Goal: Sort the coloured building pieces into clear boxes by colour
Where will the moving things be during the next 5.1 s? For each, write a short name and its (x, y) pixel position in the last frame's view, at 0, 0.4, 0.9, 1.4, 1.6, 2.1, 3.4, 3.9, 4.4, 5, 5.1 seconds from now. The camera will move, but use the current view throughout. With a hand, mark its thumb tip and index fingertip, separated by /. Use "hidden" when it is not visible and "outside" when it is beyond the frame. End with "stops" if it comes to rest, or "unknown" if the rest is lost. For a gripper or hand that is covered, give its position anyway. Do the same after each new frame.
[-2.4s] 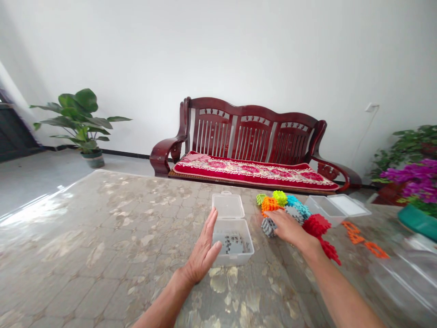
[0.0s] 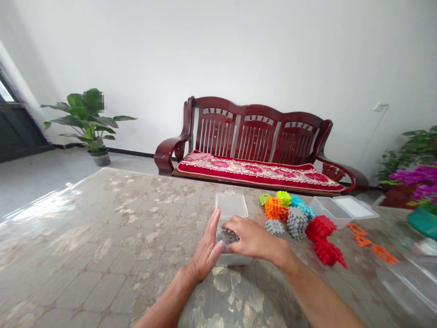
gray building piece: (274, 226) (274, 226) (271, 227) (248, 225) (239, 240) (239, 241) hidden hidden hidden hidden hidden
gray building piece: hidden hidden hidden hidden hidden hidden hidden (271, 228) (244, 226) (239, 241) hidden
right hand: (230, 248)/(224, 238) (266, 217)/(256, 210) (282, 232)/(267, 222) (250, 235)/(239, 215) (244, 244)/(233, 229) (282, 229)/(267, 216) (264, 223)/(250, 215) (281, 234)/(264, 222) (249, 233)/(236, 214) (244, 228)/(233, 223) (261, 221)/(251, 214)

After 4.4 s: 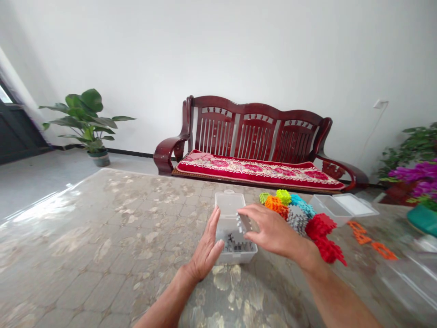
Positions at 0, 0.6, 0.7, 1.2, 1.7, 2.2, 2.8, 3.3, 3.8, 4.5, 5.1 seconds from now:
gray building piece: (243, 224) (239, 239) hidden hidden hidden hidden hidden hidden hidden hidden hidden
gray building piece: hidden (275, 226) (274, 227) (270, 228) (246, 224) (230, 237) hidden hidden hidden hidden hidden
gray building piece: hidden hidden hidden hidden hidden (273, 228) (271, 228) (270, 228) (263, 225) (244, 245) hidden
left hand: (222, 241)/(218, 211) (222, 240)/(216, 211) (222, 240)/(217, 210) (222, 240)/(217, 211) (221, 240)/(217, 211) (222, 240)/(216, 211) (221, 240)/(217, 211) (221, 239)/(217, 211) (223, 240)/(217, 211) (228, 240)/(224, 212) (232, 236)/(226, 211)
right hand: (248, 231)/(235, 213) (243, 227)/(232, 222) (260, 219)/(250, 212) (282, 232)/(266, 222) (252, 231)/(239, 214) (237, 236)/(229, 231) (256, 218)/(245, 213) (279, 236)/(265, 224) (265, 233)/(256, 217) (250, 245)/(240, 238) (288, 218)/(278, 204)

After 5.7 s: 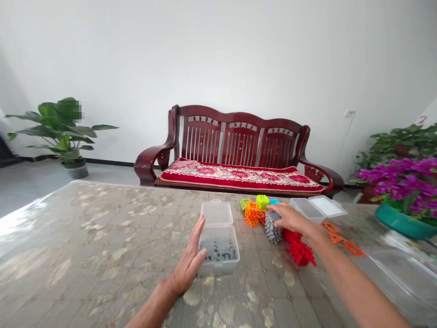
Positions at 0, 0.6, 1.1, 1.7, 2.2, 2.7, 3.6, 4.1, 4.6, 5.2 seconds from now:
gray building piece: (272, 218) (221, 242) (221, 248) hidden hidden hidden hidden hidden hidden hidden
gray building piece: hidden (271, 220) (271, 220) (271, 221) (215, 245) (217, 247) hidden hidden hidden hidden
gray building piece: hidden hidden hidden hidden (269, 222) (265, 222) (258, 222) (222, 250) (225, 249) hidden
right hand: (278, 224)/(265, 208) (227, 248)/(215, 229) (260, 222)/(251, 211) (279, 225)/(267, 212) (219, 250)/(209, 240) (265, 223)/(257, 208) (260, 231)/(251, 213) (226, 255)/(218, 247) unknown

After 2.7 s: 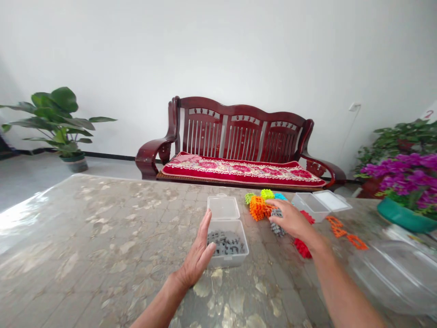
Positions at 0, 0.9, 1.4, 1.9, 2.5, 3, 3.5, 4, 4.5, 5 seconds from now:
gray building piece: (274, 216) (267, 216) (231, 244) (234, 243) hidden hidden hidden hidden hidden hidden
gray building piece: hidden hidden (278, 219) (278, 219) (276, 214) (220, 242) (223, 241) hidden hidden hidden
gray building piece: hidden hidden hidden hidden hidden (277, 220) (277, 220) (276, 219) (232, 235) (231, 242)
right hand: (271, 217)/(264, 203) (268, 226)/(258, 207) (234, 249)/(226, 241) unknown

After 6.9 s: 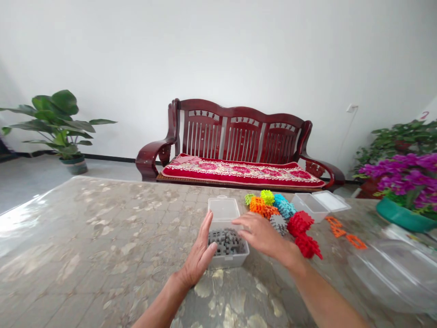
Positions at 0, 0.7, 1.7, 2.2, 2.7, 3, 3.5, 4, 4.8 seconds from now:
gray building piece: (277, 220) (276, 221) (236, 241) (234, 244) hidden hidden hidden hidden hidden
gray building piece: hidden hidden (276, 222) (276, 223) (275, 221) (241, 228) (222, 241) (215, 239) (218, 242)
right hand: (242, 230)/(233, 225) (284, 227)/(270, 215) (242, 239)/(230, 237) (286, 227)/(271, 217) (276, 227)/(267, 217) (244, 238)/(235, 219) (227, 243)/(217, 240) (221, 244)/(213, 248) (227, 240)/(222, 247)

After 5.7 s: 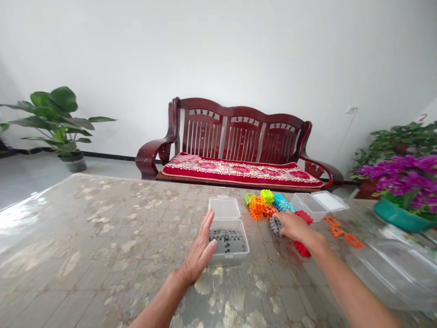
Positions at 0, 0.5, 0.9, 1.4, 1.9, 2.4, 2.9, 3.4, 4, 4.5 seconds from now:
gray building piece: (276, 224) (276, 224) (250, 226) (235, 239) (234, 241) hidden hidden hidden hidden hidden
gray building piece: hidden hidden hidden (277, 226) (275, 226) (274, 226) (222, 232) (220, 239) stops
gray building piece: hidden hidden hidden hidden hidden hidden (277, 228) (277, 228) (276, 228) (253, 222)
right hand: (286, 230)/(272, 220) (283, 233)/(271, 222) (249, 236)/(241, 217) (236, 237)/(229, 238) (279, 227)/(265, 218) (278, 233)/(266, 218) (228, 236)/(215, 221) (227, 230)/(219, 234) (284, 233)/(271, 222) (257, 232)/(249, 213)

